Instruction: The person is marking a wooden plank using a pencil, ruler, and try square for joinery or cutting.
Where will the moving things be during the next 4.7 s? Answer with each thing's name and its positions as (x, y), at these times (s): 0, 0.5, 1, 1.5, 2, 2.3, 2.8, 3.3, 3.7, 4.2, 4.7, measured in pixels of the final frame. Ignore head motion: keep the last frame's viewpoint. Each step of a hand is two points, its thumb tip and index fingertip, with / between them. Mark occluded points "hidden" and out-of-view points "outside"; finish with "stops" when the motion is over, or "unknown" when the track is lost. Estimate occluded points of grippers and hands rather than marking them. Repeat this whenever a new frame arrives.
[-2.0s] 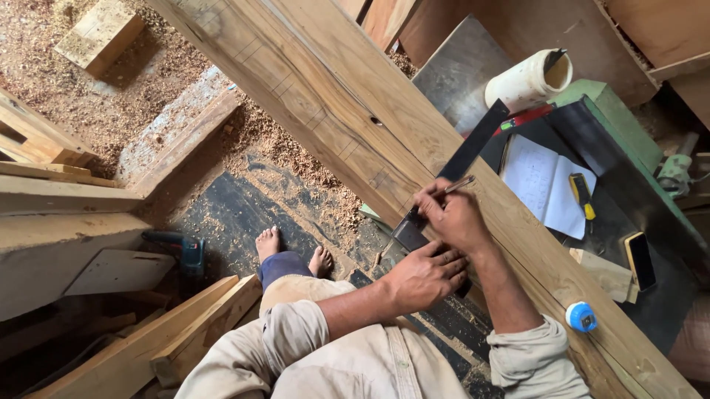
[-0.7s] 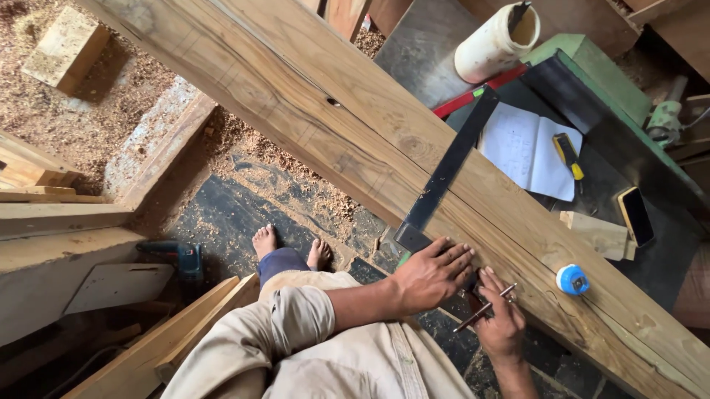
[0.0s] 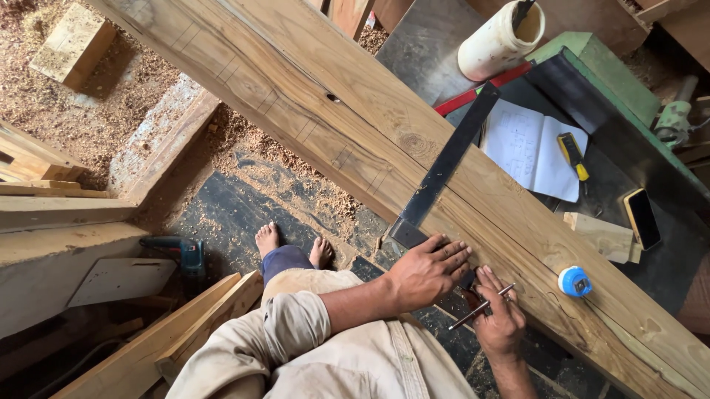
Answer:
brown pencil: (483, 307) (494, 302) (434, 190) (419, 199) (485, 221) (492, 303) (483, 303) (481, 300) (479, 299) (477, 222) (436, 174)
right hand: (469, 292)/(480, 286) (484, 288)/(488, 274) (410, 198)/(413, 199) (404, 194)/(410, 194) (454, 208)/(452, 199) (479, 281)/(488, 274) (467, 286)/(481, 287) (461, 285)/(475, 285) (460, 285)/(475, 285) (446, 216)/(437, 217) (405, 183)/(412, 187)

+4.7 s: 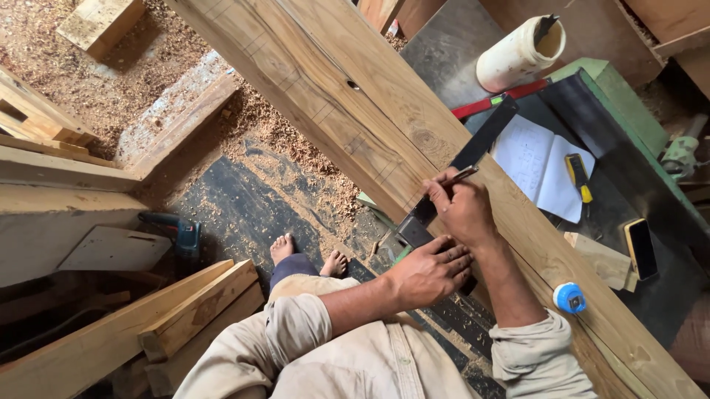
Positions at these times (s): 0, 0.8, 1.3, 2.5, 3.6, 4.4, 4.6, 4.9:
black metal try square: (457, 168) (460, 175) (469, 183) stops
brown pencil: (454, 180) (493, 266) (498, 322) (483, 228) (474, 218) (498, 320) stops
left hand: (451, 282)/(465, 267) (454, 282)/(471, 267) (466, 296)/(484, 275) (466, 293)/(472, 282) (460, 292)/(466, 285) (468, 294)/(485, 274) stops
right hand: (422, 185)/(428, 190) (482, 245)/(484, 234) (483, 305)/(495, 305) (456, 225)/(452, 224) (446, 214)/(447, 206) (482, 302)/(497, 301) stops

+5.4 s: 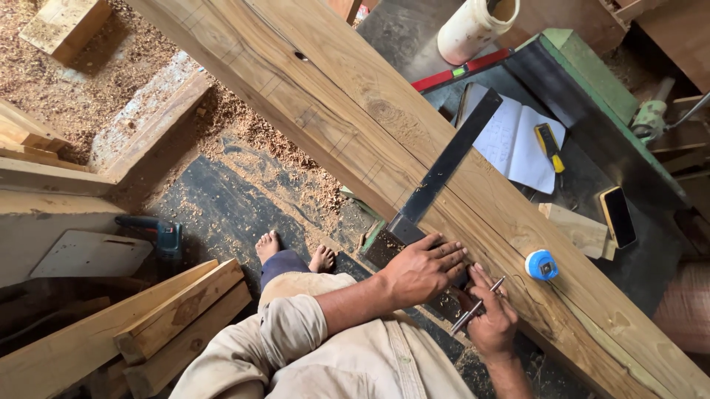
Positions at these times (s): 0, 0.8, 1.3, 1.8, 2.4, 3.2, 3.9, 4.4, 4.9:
brown pencil: (477, 306) (441, 176) (410, 210) (486, 302) (479, 308) (477, 302) (489, 230) (444, 182) (435, 190)
left hand: (447, 282)/(463, 261) (443, 282)/(455, 270) (441, 284)/(452, 274) (457, 286)/(475, 265) (455, 286)/(471, 267) (459, 292)/(466, 262) (451, 280)/(465, 267) (450, 279)/(461, 266) (451, 284)/(460, 275)
right hand: (464, 290)/(473, 286) (413, 185)/(417, 191) (392, 210)/(398, 209) (472, 284)/(483, 271) (469, 291)/(477, 281) (466, 287)/(473, 274) (455, 225)/(446, 220) (413, 191)/(415, 197) (410, 197)/(417, 197)

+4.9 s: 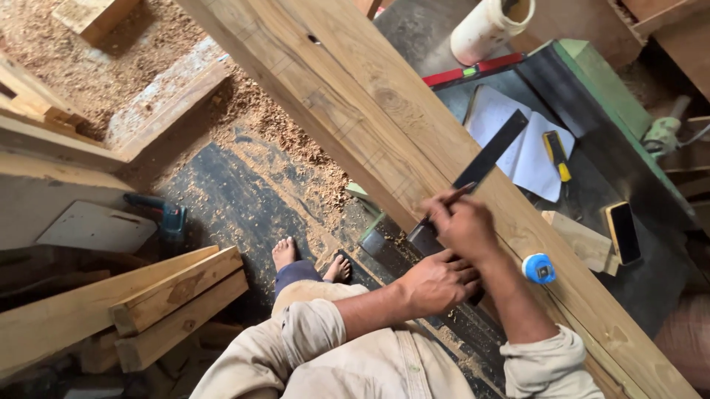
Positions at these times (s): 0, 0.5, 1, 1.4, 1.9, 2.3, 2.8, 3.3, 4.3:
black metal try square: (468, 180) (459, 182) (462, 180) (463, 181) (465, 180) (465, 182) (468, 181) (468, 187) (472, 196)
brown pencil: (453, 196) (475, 257) (490, 318) (492, 318) (493, 319) (501, 326) (461, 204) (447, 206) (494, 332)
left hand: (460, 293)/(470, 284) (455, 294)/(459, 289) (460, 291)/(476, 272) (460, 292)/(477, 273) (460, 291)/(478, 274) (464, 291)/(482, 273) (459, 292)/(470, 282) (459, 299)/(469, 292) (467, 306)/(485, 287)
right hand: (427, 201)/(433, 203) (456, 230)/(455, 220) (475, 302)/(488, 297) (477, 302)/(488, 299) (475, 303)/(488, 300) (491, 299)/(496, 288) (433, 208)/(434, 213) (423, 211)/(432, 212) (482, 316)/(494, 308)

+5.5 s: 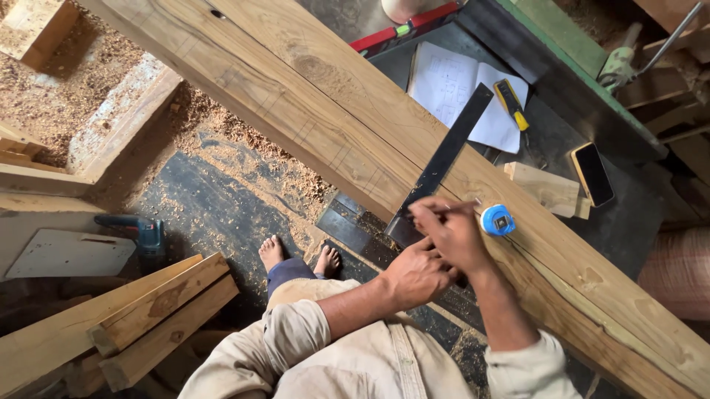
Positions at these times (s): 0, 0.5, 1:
brown pencil: (448, 209) (421, 193) (428, 205)
right hand: (421, 209)/(417, 207) (398, 196)/(403, 200) (401, 208)/(403, 205)

